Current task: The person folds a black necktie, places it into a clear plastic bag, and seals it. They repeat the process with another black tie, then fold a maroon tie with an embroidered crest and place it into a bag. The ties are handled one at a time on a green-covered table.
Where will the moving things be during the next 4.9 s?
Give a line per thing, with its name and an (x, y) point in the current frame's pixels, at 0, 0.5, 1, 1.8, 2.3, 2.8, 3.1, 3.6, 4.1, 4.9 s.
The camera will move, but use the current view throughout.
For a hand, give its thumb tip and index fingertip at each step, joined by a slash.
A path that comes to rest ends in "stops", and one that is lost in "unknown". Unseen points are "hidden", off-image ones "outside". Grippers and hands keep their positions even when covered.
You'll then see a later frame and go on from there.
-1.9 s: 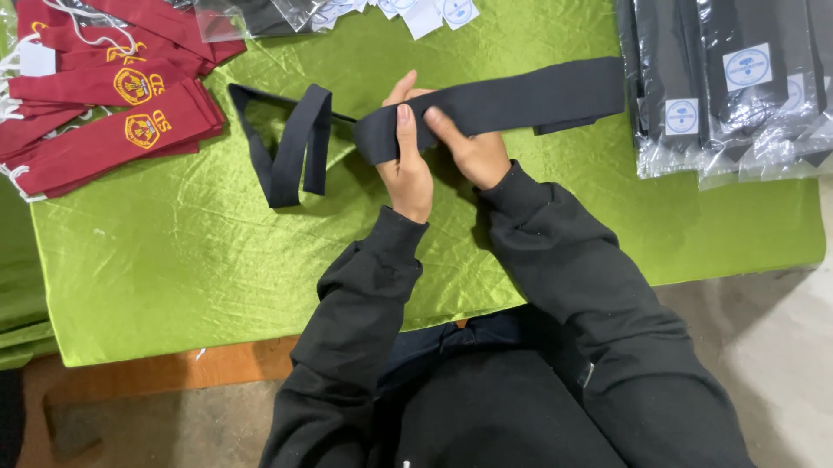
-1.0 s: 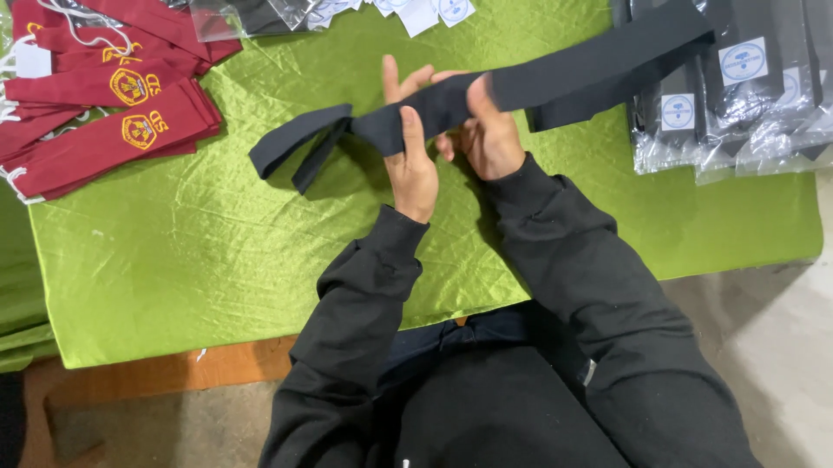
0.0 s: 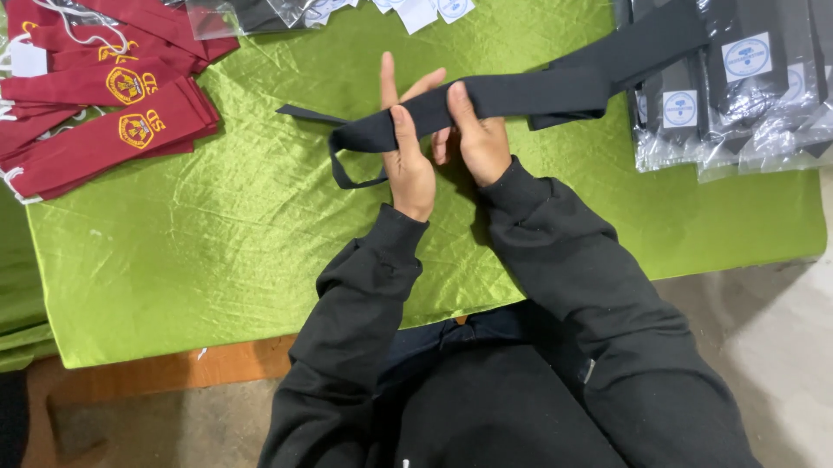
black necktie: (521, 95) (531, 101) (537, 73) (554, 65) (549, 71) (548, 76) (541, 87) (540, 77) (545, 76) (547, 79)
left hand: (397, 111)/(379, 61) (405, 110)/(412, 67) (375, 110)/(374, 64) (388, 105)/(406, 61) (400, 104)/(407, 63) (399, 102)/(413, 83) (404, 100)/(428, 84) (399, 103)/(440, 83) (398, 105)/(426, 78) (410, 106)/(428, 70)
right hand: (453, 93)/(438, 136) (437, 107)/(425, 132) (445, 92)/(439, 123) (477, 67)/(431, 97) (491, 79)/(448, 62) (442, 95)/(425, 73) (435, 101)/(418, 80) (452, 84)/(437, 73) (486, 66)/(444, 90) (455, 85)/(429, 93)

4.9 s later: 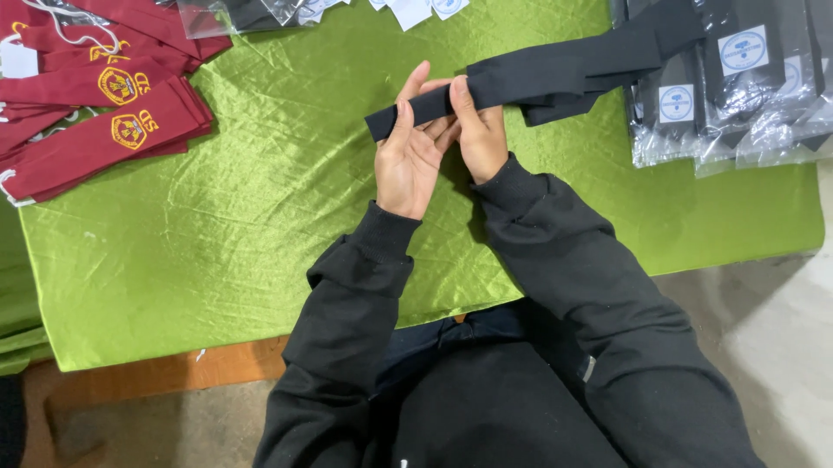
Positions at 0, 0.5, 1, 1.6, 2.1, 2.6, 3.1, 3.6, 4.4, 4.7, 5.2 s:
black necktie: (547, 75) (551, 76) (549, 83) (510, 85) (512, 99) (483, 122) (391, 141) (417, 283) (363, 178) (368, 190) (359, 182)
left hand: (408, 104)/(426, 67) (391, 105)/(439, 82) (382, 104)/(433, 91) (239, 124)/(303, 104) (459, 144)/(450, 99) (441, 150)/(431, 107) (104, 165)/(60, 147) (392, 269)/(462, 240) (177, 273)/(154, 255) (125, 306)/(133, 262) (136, 243)/(105, 243)
right hand: (453, 83)/(427, 91) (467, 76)/(442, 74) (470, 81)/(437, 97) (577, 43)/(525, 40) (481, 89)/(434, 55) (525, 95)/(473, 54) (688, 69)/(660, 36) (363, 271)/(376, 205) (545, 101)/(540, 90) (538, 140)/(540, 110) (548, 110)/(549, 101)

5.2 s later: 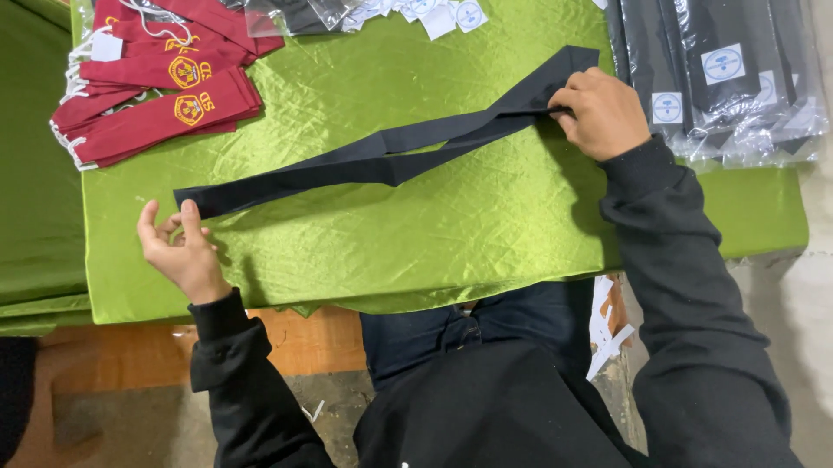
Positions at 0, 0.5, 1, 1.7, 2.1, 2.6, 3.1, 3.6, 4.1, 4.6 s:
black necktie: (384, 162) (388, 159) (393, 170) (398, 187) (413, 177) (400, 170) (389, 173) stops
left hand: (182, 203)/(154, 202) (190, 206)/(188, 202) (208, 256)/(176, 236) (198, 290)/(197, 291) (231, 279)/(216, 262) (207, 266)/(188, 273) (191, 264)/(169, 258) (349, 203)/(332, 180) (457, 184)/(446, 146) (469, 163)/(465, 136)
right hand: (555, 111)/(555, 103) (579, 77)/(568, 68) (606, 67)/(623, 30) (571, 84)/(580, 48) (598, 52)/(629, 10) (594, 42)/(623, 13) (590, 61)/(597, 33) (583, 54)/(608, 23) (578, 56)/(602, 27) (532, 101)/(521, 82)

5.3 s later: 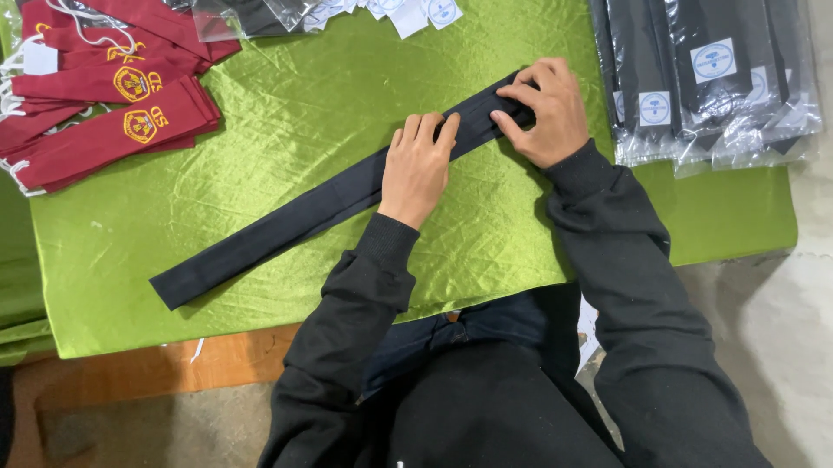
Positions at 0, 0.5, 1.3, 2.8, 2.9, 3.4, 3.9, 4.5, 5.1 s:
left hand: (442, 140)/(451, 117) (453, 145)/(452, 117) (480, 189)/(463, 130) (156, 281)/(117, 269) (142, 272)/(103, 261) (384, 202)/(370, 162) (246, 266)/(197, 238) (453, 205)/(434, 154) (486, 190)/(460, 133)
right hand: (491, 111)/(503, 92) (500, 100)/(505, 92) (512, 92)/(525, 51) (496, 107)/(505, 66) (497, 108)/(504, 69) (435, 150)/(418, 113) (468, 131)/(470, 83) (500, 107)/(486, 74) (504, 105)/(528, 61)

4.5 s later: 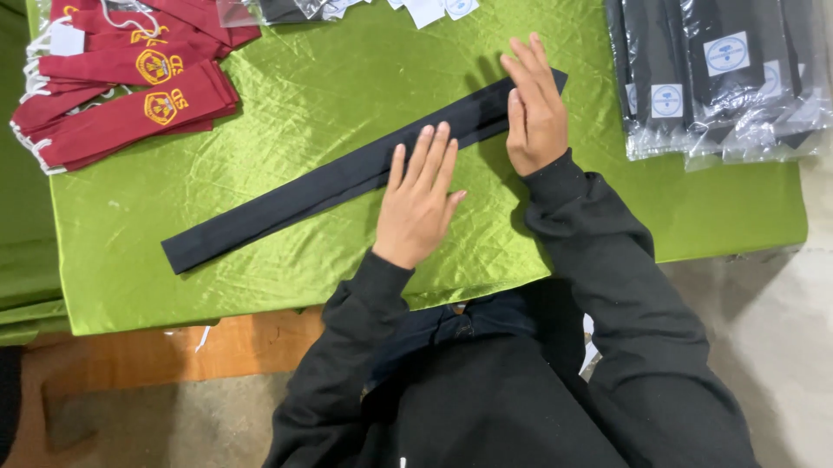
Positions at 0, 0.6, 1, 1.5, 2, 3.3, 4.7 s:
black necktie: (367, 169) (380, 162) (373, 163) (377, 165) (372, 168) (450, 128) (463, 134)
left hand: (463, 190)/(446, 138) (496, 176)/(472, 118) (487, 176)/(464, 120) (237, 247)/(182, 230) (169, 253)/(169, 261) (357, 201)/(373, 164) (455, 168)/(432, 131)
right hand: (513, 90)/(500, 57) (517, 92)/(541, 49) (467, 131)/(466, 88) (470, 135)/(469, 90) (487, 121)/(490, 76) (507, 82)/(515, 53) (496, 44)/(490, 22)

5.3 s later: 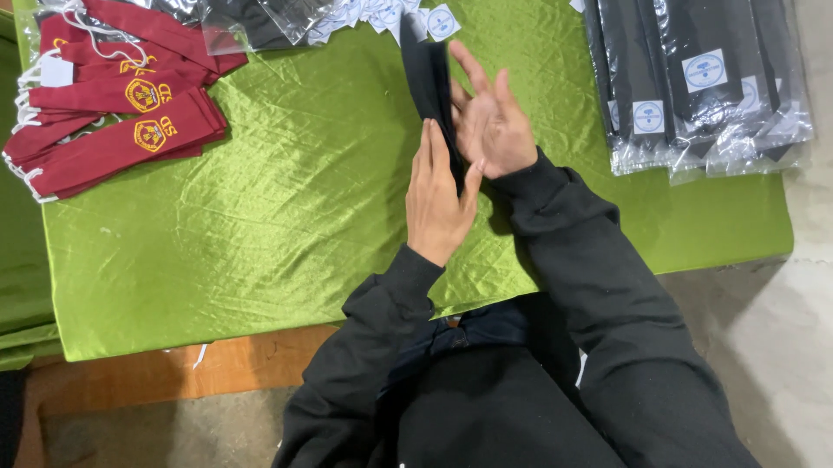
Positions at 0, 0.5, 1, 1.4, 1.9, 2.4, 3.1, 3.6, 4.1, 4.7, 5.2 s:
black necktie: (440, 124) (439, 164) (416, 149) (423, 151) (421, 151) (405, 170) (460, 143) (464, 169) stops
white label with blue logo: (441, 22) (441, 22) (441, 22) (441, 22) (441, 22) (441, 22) (441, 22) (441, 22) (441, 22) (467, 44) (448, 81)
left hand: (477, 164)/(433, 124) (436, 141)/(429, 112) (404, 128)/(396, 94) (408, 131)/(397, 97) (408, 132)/(393, 97) (403, 139)/(417, 117) (469, 221)/(493, 197) (479, 279)/(466, 266) (505, 306)/(510, 249) (408, 77)/(413, 64) (439, 82)/(434, 65)
right hand: (492, 79)/(456, 49) (554, 69)/(457, 45) (438, 125)/(435, 81) (449, 107)/(431, 132) (449, 109)/(442, 132) (438, 119)/(417, 93) (456, 92)/(463, 102) (455, 100)/(470, 67) (468, 59)/(464, 51) (464, 54)/(470, 37) (458, 59)/(464, 58)

